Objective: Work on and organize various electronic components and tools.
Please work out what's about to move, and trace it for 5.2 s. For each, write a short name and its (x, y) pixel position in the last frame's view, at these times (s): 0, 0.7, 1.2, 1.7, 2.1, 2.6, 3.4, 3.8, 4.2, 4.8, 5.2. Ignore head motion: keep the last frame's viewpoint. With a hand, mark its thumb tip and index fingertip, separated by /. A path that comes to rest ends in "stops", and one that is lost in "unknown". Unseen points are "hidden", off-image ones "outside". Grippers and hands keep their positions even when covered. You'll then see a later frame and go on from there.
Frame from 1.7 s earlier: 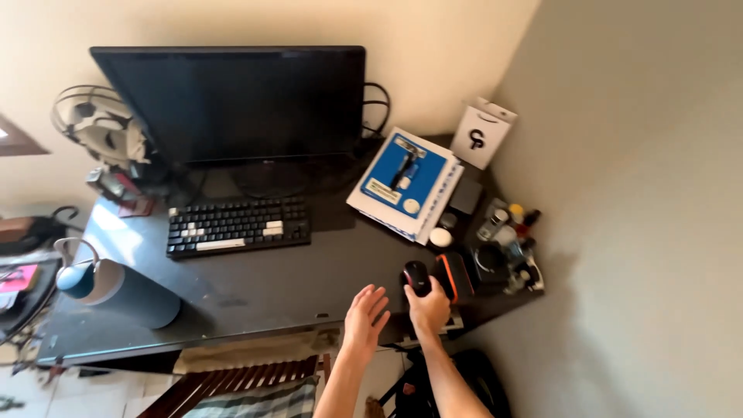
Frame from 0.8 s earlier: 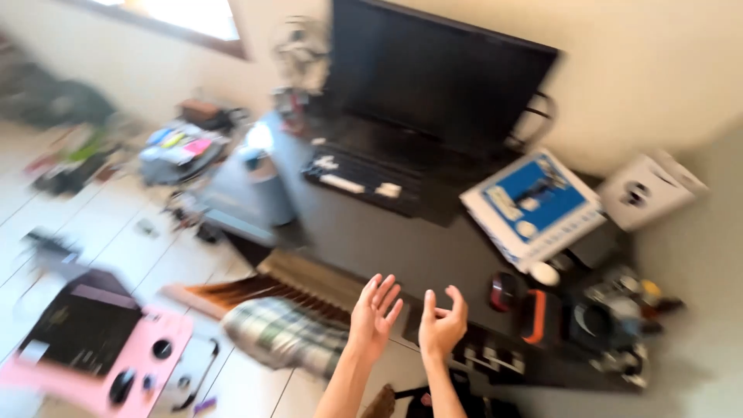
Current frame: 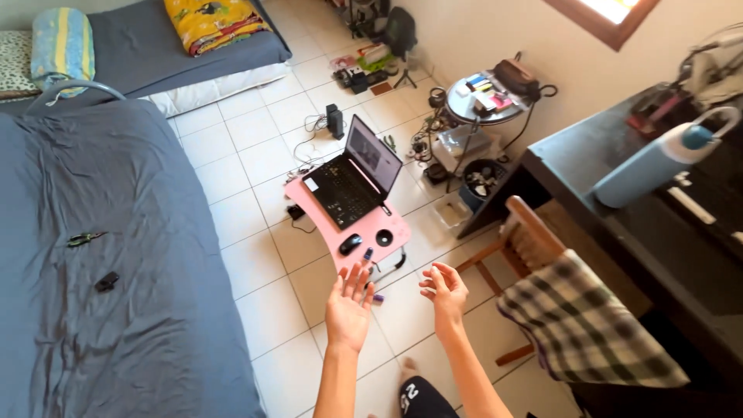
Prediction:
blue pulse oximeter: (368, 254) (368, 254) (372, 258) (337, 253) (349, 271) (350, 278) (413, 203) (423, 124) (441, 106) (441, 134) (449, 111)
purple tube: (377, 298) (377, 298) (377, 298) (377, 298) (377, 298) (379, 301) (450, 196) (473, 112) (484, 95) (485, 96) (487, 87)
left hand: (341, 277)/(347, 268) (319, 248)/(327, 248) (306, 256)/(313, 257) (331, 253)/(333, 249) (349, 269)/(351, 267) (349, 279)/(352, 273) (412, 201)/(416, 194) (421, 120)/(426, 125) (439, 104)/(442, 107) (440, 132)/(438, 135) (448, 108)/(447, 112)
right hand: (435, 269)/(434, 265) (363, 263)/(374, 264) (366, 259)/(375, 263) (334, 262)/(344, 258) (375, 295)/(379, 297) (375, 299)/(378, 305) (442, 196)/(457, 190) (466, 113)/(475, 109) (476, 94)/(486, 90) (483, 97)/(486, 96) (483, 89)/(491, 84)

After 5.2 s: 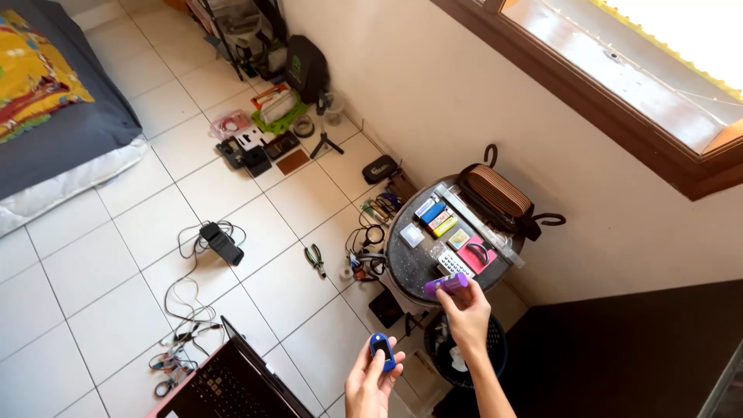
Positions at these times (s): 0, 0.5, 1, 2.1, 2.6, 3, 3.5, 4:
blue pulse oximeter: (382, 352) (385, 339) (382, 352) outside outside outside outside (140, 158)
purple tube: (446, 284) (436, 281) (425, 284) stops
right hand: (439, 293)/(451, 273) (427, 284)/(439, 272) (436, 310)/(449, 297) unknown

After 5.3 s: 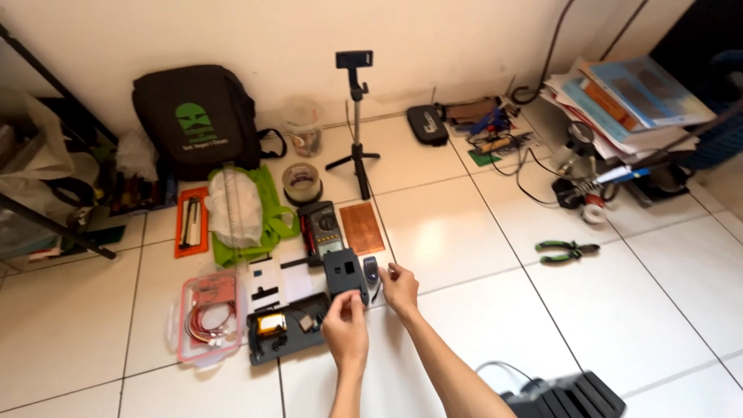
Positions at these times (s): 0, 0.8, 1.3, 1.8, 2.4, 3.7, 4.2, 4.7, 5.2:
green-handled needle-nose pliers: hidden hidden hidden hidden hidden hidden outside (477, 332) (458, 309)
left hand: (356, 297)/(358, 295) (617, 248)/(671, 241) unknown
right hand: (382, 268)/(390, 265) outside unknown

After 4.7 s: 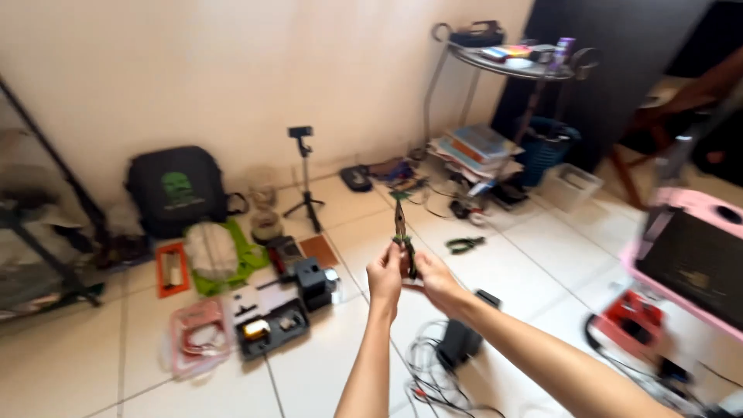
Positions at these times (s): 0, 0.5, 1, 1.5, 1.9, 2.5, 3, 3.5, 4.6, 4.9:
green-handled needle-nose pliers: (403, 238) (396, 235) (455, 283) (498, 285) (469, 280) (444, 274) (477, 285) (500, 261) (357, 201) (362, 202)
pair of black speakers: (467, 332) (467, 332) (467, 332) (539, 336) (543, 340) (543, 338) (549, 333) (563, 326) hidden hidden
left hand: (392, 243)/(405, 243) (389, 247)/(390, 245) (441, 305)/(444, 307) (491, 310)/(496, 315) (467, 305)/(471, 310) (445, 299)/(449, 304) (468, 308)/(472, 307) (491, 284)/(493, 283) (361, 229)/(368, 227) (357, 233)/(361, 230)
right hand: (417, 248)/(400, 255) (427, 315)/(433, 280) (444, 340)/(456, 301) (535, 345)/(541, 320) (537, 355)/(544, 323) (521, 357)/(531, 327) (513, 333)/(531, 316) (508, 283)/(504, 278) (359, 234)/(367, 218) (358, 229)/(366, 219)

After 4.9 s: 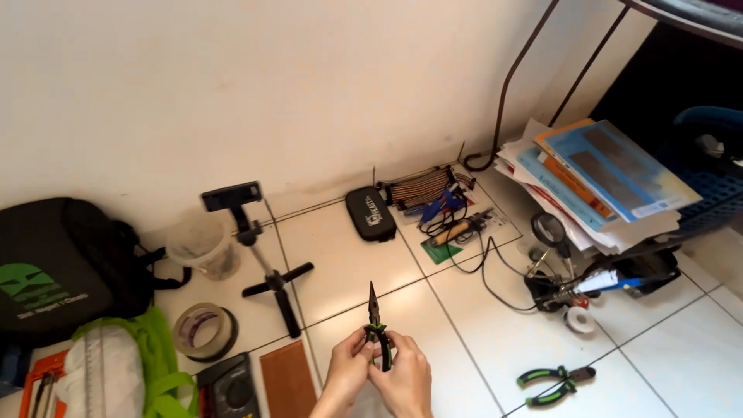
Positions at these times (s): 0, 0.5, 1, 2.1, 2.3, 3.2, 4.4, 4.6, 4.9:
green-handled needle-nose pliers: (375, 329) (392, 311) (373, 310) (358, 306) stops
black zippered case with white logo: (370, 215) (370, 215) (366, 213) (417, 177) stops
left hand: (369, 343)/(377, 330) (394, 330)/(395, 317) (375, 313)/(366, 308) (393, 180)/(389, 183) (395, 191)/(378, 179) (419, 222)/(417, 210) (445, 272)/(444, 264) (492, 331)/(493, 316) (536, 415)/(534, 375)
right hand: (368, 362)/(385, 331) (403, 336)/(410, 310) (381, 241)/(395, 235) (426, 248)/(426, 244) (458, 230)/(452, 226) (448, 236)/(456, 221) (476, 300)/(480, 292) (531, 353)/(530, 343) (552, 397)/(564, 397)

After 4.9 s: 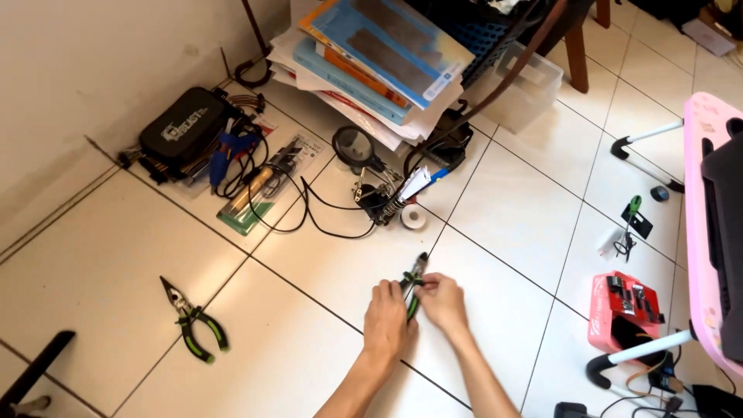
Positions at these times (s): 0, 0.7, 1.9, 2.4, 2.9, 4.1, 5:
green-handled needle-nose pliers: (192, 317) (213, 304) (236, 284) (228, 284) (190, 329) (117, 394) hidden
green-handled cutting pliers: (413, 282) (241, 289) (200, 298) (203, 290) (164, 337) (107, 387) hidden
left hand: (409, 323)/(397, 289) (208, 322)/(172, 321) (251, 331)/(200, 299) (247, 302)/(218, 298) (190, 350)/(175, 342) (171, 358)/(182, 336) (361, 252)/(364, 244)
right hand: (417, 290)/(425, 282) (251, 290)/(250, 266) (242, 306)/(238, 283) (239, 294)/(237, 280) (215, 359)/(195, 323) (217, 345)/(217, 322) (416, 222)/(417, 204)

